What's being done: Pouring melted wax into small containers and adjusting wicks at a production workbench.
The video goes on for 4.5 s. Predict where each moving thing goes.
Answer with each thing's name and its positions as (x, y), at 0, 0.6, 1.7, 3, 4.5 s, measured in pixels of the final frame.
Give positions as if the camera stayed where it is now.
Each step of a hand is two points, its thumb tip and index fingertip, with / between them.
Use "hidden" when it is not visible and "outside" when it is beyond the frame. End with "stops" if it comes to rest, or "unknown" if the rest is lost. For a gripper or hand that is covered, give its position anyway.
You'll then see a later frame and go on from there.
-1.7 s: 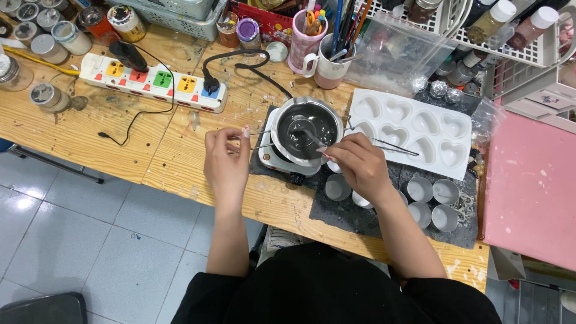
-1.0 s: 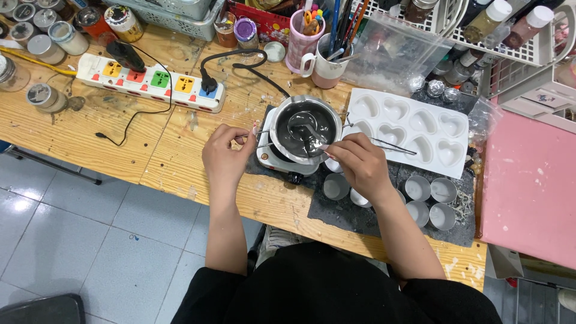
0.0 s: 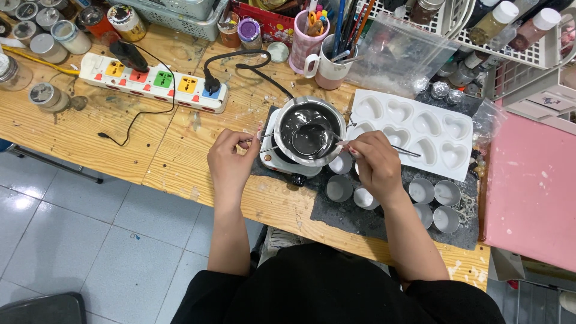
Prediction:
metal spoon: (335, 137) (335, 139) (332, 133) (323, 149) (329, 136)
right hand: (349, 147)/(348, 144) (363, 134)/(355, 135) (346, 147)/(345, 143) (333, 175)/(333, 168) (374, 129)/(360, 131)

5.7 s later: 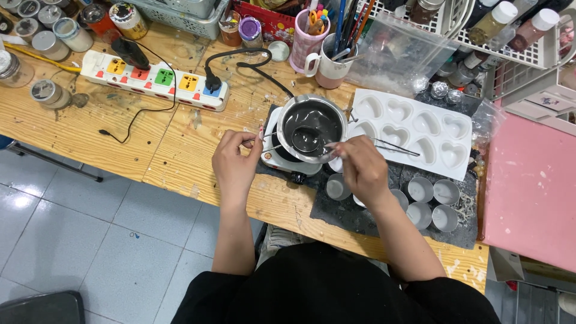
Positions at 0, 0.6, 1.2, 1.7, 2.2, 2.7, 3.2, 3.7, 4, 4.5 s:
metal spoon: (324, 144) (323, 141) (320, 144) (309, 147) (311, 140) (318, 142) (321, 132) (326, 125) (318, 138) (318, 138)
metal tweezers: (396, 148) (396, 148) (396, 148) (396, 148) (396, 148) (396, 148) (396, 148) (396, 148) (396, 148) (382, 145)
left hand: (259, 138)/(255, 139) (259, 140)/(255, 141) (257, 141)/(254, 143) (256, 144)/(251, 145) (255, 147)/(251, 146) (255, 146)/(250, 146) (256, 148)/(251, 147) (257, 150)/(251, 149) (262, 164)/(256, 161) (266, 169)/(258, 163)
right hand: (338, 148)/(335, 145) (339, 150)/(337, 146) (345, 153)/(344, 151) (336, 151)/(332, 147) (343, 140)/(341, 139) (366, 128)/(355, 132) (381, 130)/(369, 132) (373, 125)/(372, 112) (398, 136)/(399, 123) (395, 156)/(398, 145)

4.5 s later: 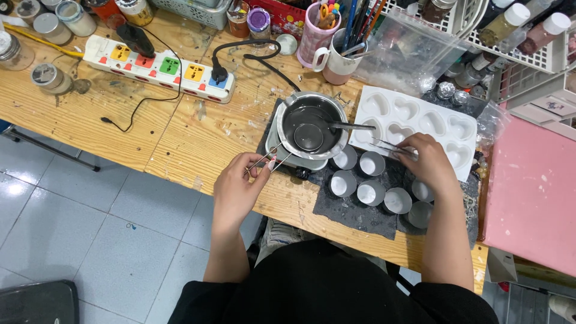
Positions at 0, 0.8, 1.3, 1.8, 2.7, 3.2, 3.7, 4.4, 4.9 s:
metal tweezers: (394, 148) (421, 124) (434, 138) (334, 144) (312, 141) (303, 141) (312, 140) (309, 144) (313, 149)
left hand: (271, 168)/(263, 161) (269, 168)/(261, 162) (263, 161)/(256, 159) (240, 138)/(237, 144) (242, 136)/(240, 142) stops
right hand: (398, 158)/(402, 147) (414, 133)/(413, 124) (423, 129)/(426, 116) (331, 135)/(328, 126) (321, 126)/(321, 112) (305, 135)/(304, 126) (317, 125)/(316, 115) (311, 131)/(310, 120) (319, 125)/(322, 110)

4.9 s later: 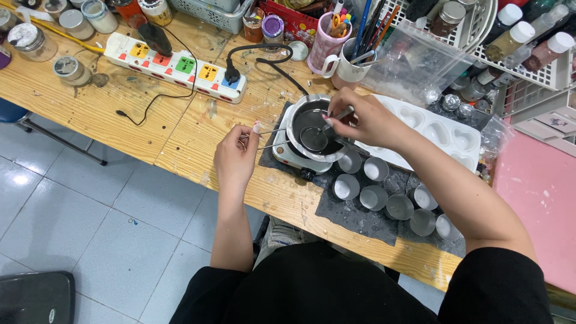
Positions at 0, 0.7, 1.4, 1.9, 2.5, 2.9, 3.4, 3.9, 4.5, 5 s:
metal tweezers: (336, 120) (337, 121) (332, 120) (338, 124) (346, 127) (365, 118) (356, 119) (362, 121) (401, 136) (402, 147)
left hand: (257, 132)/(253, 137) (259, 131)/(255, 140) (259, 133)/(255, 140) (258, 132)/(255, 139) (259, 133)/(255, 140) (263, 141)/(258, 145) (266, 149)/(259, 155) stops
right hand: (331, 124)/(334, 110) (333, 121)/(338, 106) (326, 124)/(331, 109) (330, 126)/(335, 115) (341, 132)/(338, 123) (364, 128)/(359, 118) (355, 140)/(349, 132) (368, 138)/(362, 126) (416, 152)/(415, 138) (412, 155)/(412, 138)

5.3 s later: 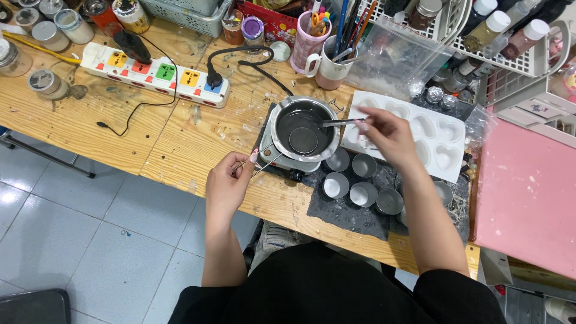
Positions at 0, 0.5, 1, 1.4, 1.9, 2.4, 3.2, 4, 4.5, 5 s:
metal spoon: (335, 122) (332, 119) (321, 134) (325, 143) (319, 142) (330, 131) (331, 134) (330, 134) (328, 134) (325, 141)
small round tealight tin: (303, 140) (303, 140) (304, 131) (302, 137) (298, 130) (314, 130) (306, 141) (300, 138) stops
right hand: (360, 126)/(358, 111) (373, 114)/(362, 117) (330, 144)/(328, 139) (336, 146)/(335, 141) (329, 147)/(328, 141) (339, 139)/(338, 135) (367, 121)/(355, 128) (349, 126)/(341, 131) (363, 119)/(349, 127) (357, 135)/(354, 137)

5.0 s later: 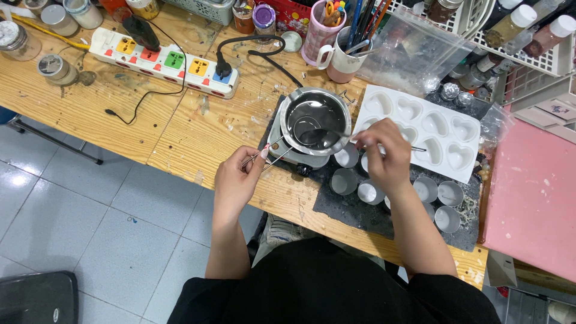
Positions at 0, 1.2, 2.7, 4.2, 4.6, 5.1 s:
metal spoon: (335, 136) (326, 132) (336, 124) (342, 124) (337, 124) (335, 125)
small round tealight tin: (307, 131) (309, 118) (322, 125) (319, 132) (322, 126) (315, 132)
left hand: (266, 154)/(260, 160) (267, 125)/(261, 134) (324, 179)/(328, 193) (240, 129)/(247, 136) (259, 111)/(250, 116) (251, 138)/(247, 138)
right hand: (369, 131)/(364, 133) (339, 143)/(340, 139) (350, 133)/(350, 130) (357, 128)/(356, 126) (347, 133)/(348, 128) (351, 131)/(352, 127)

